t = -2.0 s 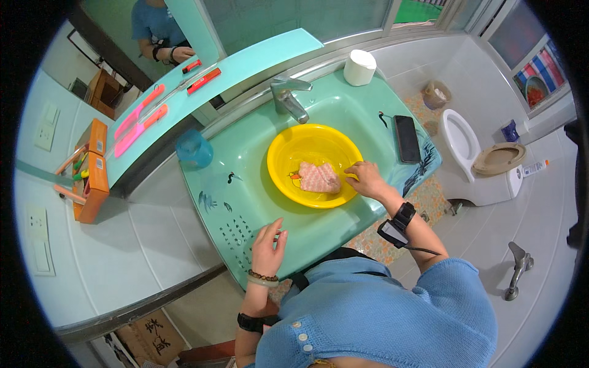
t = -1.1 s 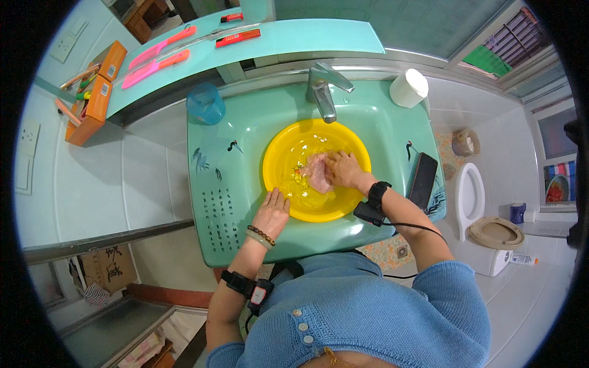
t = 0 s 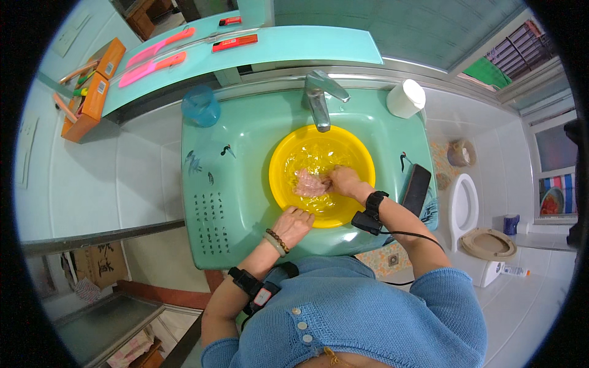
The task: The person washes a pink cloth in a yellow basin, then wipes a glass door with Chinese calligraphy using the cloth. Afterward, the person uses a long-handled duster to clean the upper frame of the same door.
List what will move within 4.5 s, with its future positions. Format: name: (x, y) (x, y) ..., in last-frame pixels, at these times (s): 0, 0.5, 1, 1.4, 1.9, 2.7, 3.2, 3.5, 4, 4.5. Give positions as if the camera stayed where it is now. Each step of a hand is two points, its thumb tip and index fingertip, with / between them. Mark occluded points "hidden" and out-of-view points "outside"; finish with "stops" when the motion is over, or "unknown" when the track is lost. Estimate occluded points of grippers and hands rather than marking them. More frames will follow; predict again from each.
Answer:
yellow plastic basin: (322, 176) (331, 176) (327, 176) (319, 177) (316, 177) (309, 177) (232, 210) (210, 218) (201, 226) (198, 228)
pink cloth: (311, 184) (328, 183) (320, 180) (311, 173) (303, 172) (302, 181) (302, 181) (302, 181) (216, 225) (199, 216)
left hand: (308, 227)/(310, 218) (329, 233)/(331, 220) (322, 231)/(325, 219) (304, 227)/(311, 218) (313, 227)/(308, 212) (267, 198)/(258, 191) (193, 240)/(185, 234) (176, 248)/(169, 243) (166, 245)/(145, 233) (170, 230)/(173, 219)
right hand: (330, 189)/(331, 178) (348, 181)/(347, 172) (337, 165)/(336, 157) (326, 176)/(323, 168) (314, 185)/(309, 163) (345, 155)/(351, 141) (270, 175)/(273, 159) (240, 183)/(241, 163) (226, 237)/(198, 225) (181, 229)/(185, 230)

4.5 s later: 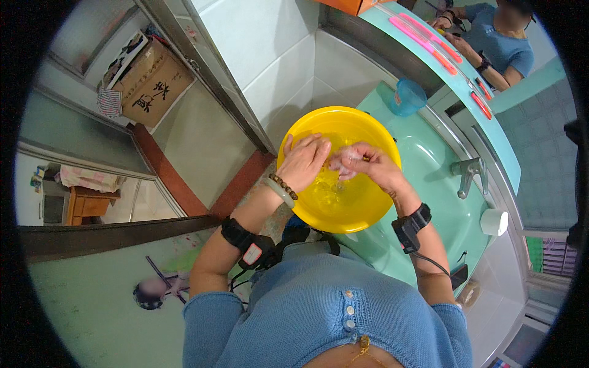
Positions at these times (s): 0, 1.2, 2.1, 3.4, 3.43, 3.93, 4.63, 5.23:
pink cloth: (346, 162) (369, 163) (334, 186) (240, 306) (238, 307) (228, 343) (222, 333) (225, 361)
left hand: (325, 147)/(323, 141) (337, 184)/(343, 166) (297, 247)/(281, 227) (273, 333)/(259, 329) (273, 337)/(259, 334) outside outside outside
right hand: (348, 160)/(342, 162) (358, 145)/(352, 143) (328, 161)/(321, 177) (231, 308)/(228, 311) (228, 309)/(224, 311) (238, 362)/(228, 365) (239, 362)/(231, 362) outside/(207, 367)

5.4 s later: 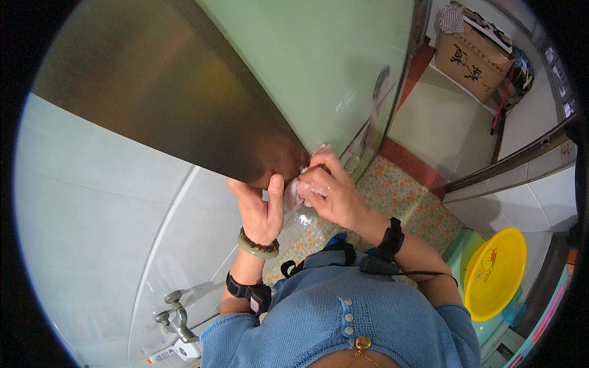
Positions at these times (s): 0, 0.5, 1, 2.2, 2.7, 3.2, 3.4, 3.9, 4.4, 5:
pink cloth: (306, 184) (373, 157) (314, 205) (301, 178) outside hidden hidden hidden outside hidden
left hand: (281, 176)/(240, 157) (280, 176)/(238, 156) (282, 178)/(231, 155) (280, 177)/(245, 152) (281, 176)/(248, 151) (281, 176)/(256, 156) (273, 176)/(243, 148) unknown
right hand: (303, 185)/(306, 177) (379, 151)/(382, 147) (315, 202)/(321, 192) (305, 205)/(296, 198) (175, 114)/(141, 12) unknown

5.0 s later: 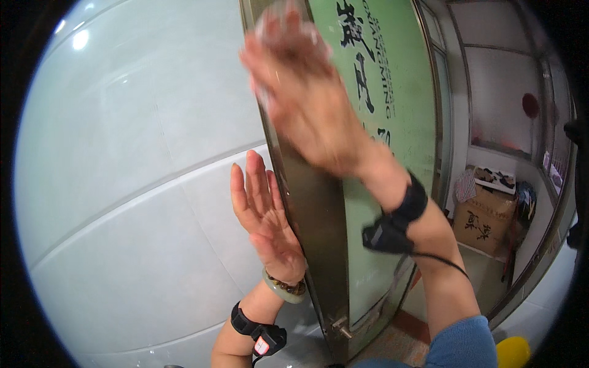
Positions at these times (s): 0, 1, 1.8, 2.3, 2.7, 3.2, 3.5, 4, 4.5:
pink cloth: (290, 46) outside (259, 21) (321, 209) (333, 273) (317, 60) (330, 222) (296, 67) (348, 229)
left hand: (249, 239)/(234, 164) (259, 237)/(240, 164) (235, 247)/(230, 167) (212, 243)/(214, 166) (224, 248)/(215, 167) (224, 260)/(213, 180) (219, 259)/(211, 179) (224, 270)/(215, 178) (238, 254)/(223, 173)
right hand: (278, 110)/(261, 54) (241, 10)/outside outside (304, 252)/(290, 226) (320, 294)/(311, 279) (279, 103)/(302, 45) (310, 253)/(311, 212) (299, 51)/(314, 12) (324, 255)/(322, 222)

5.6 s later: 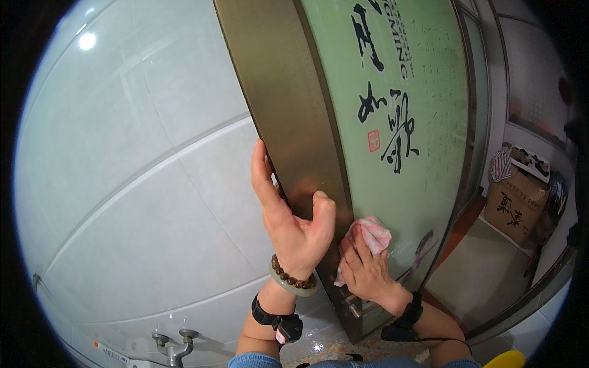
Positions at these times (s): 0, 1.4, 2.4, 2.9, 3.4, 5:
pink cloth: (367, 241) (314, 83) (415, 226) (461, 179) (452, 202) (469, 167)
left hand: (317, 190)/(259, 143) (250, 231)/(262, 164) (353, 240)/(287, 190) (341, 235)/(269, 200) (295, 223)/(237, 205) (295, 231)/(236, 204)
right hand: (341, 265)/(339, 241) (293, 138)/(278, 77) (402, 237)/(413, 210) (453, 179)/(465, 161) (443, 201)/(455, 189) (456, 167)/(472, 154)

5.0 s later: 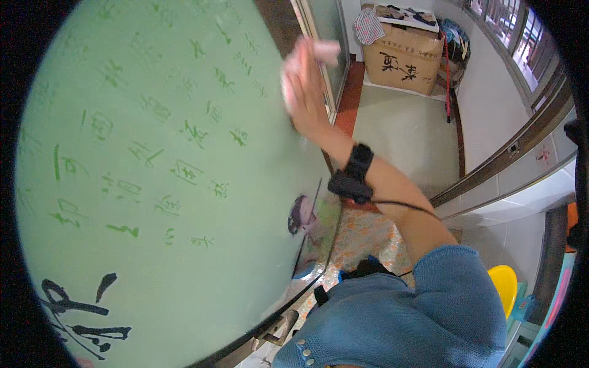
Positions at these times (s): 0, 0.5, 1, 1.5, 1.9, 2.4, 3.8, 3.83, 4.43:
pink cloth: (308, 69) (336, 152) (326, 130) (326, 128) (325, 127) (326, 123) (329, 125) (329, 124) (340, 169)
right hand: (284, 80)/(306, 43) (329, 144)/(328, 146) (323, 135)/(320, 109) (320, 130)/(321, 108) (318, 124)/(319, 106) (319, 123)/(322, 103) (320, 125)/(322, 106) (320, 124)/(322, 106) (340, 169)/(339, 162)

